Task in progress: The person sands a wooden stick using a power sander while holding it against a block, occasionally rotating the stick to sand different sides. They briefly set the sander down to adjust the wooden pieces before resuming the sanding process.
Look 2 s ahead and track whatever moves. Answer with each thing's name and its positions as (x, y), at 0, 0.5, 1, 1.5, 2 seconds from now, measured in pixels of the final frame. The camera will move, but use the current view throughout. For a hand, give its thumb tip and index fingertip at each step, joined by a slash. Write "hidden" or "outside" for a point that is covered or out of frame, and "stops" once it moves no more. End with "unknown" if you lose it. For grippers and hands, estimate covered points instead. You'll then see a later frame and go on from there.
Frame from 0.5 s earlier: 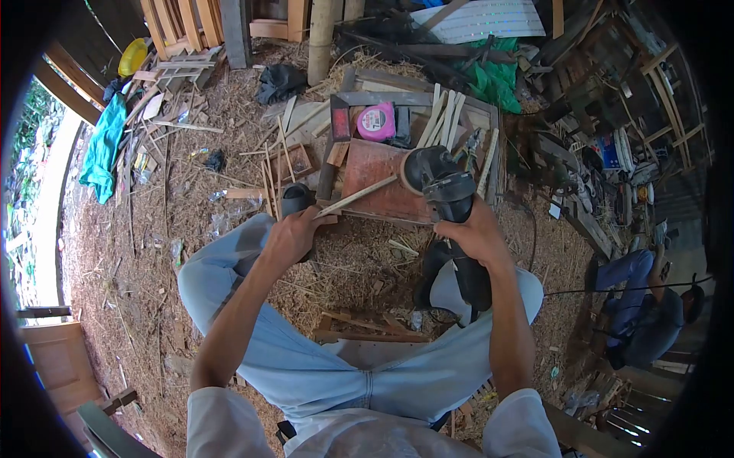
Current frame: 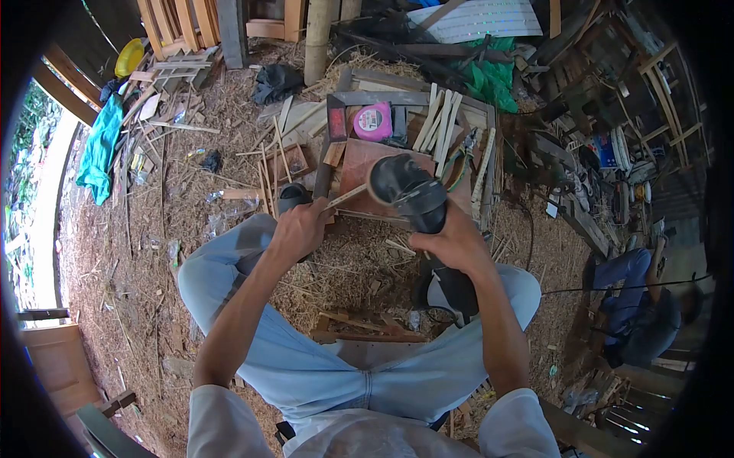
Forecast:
black power sander: (429, 220) (439, 213) (426, 223) (447, 213) (475, 203)
thin pale wooden stick: (353, 194) (359, 191) (356, 191) (359, 188) (345, 153)
left hand: (326, 211)/(324, 206) (336, 204)/(333, 207) (336, 197)/(332, 204) (336, 198)/(333, 206) (320, 186)/(323, 193)
right hand: (413, 237)/(424, 197) (426, 230)/(437, 193) (410, 238)/(421, 196) (434, 225)/(439, 197) (460, 211)/(471, 186)

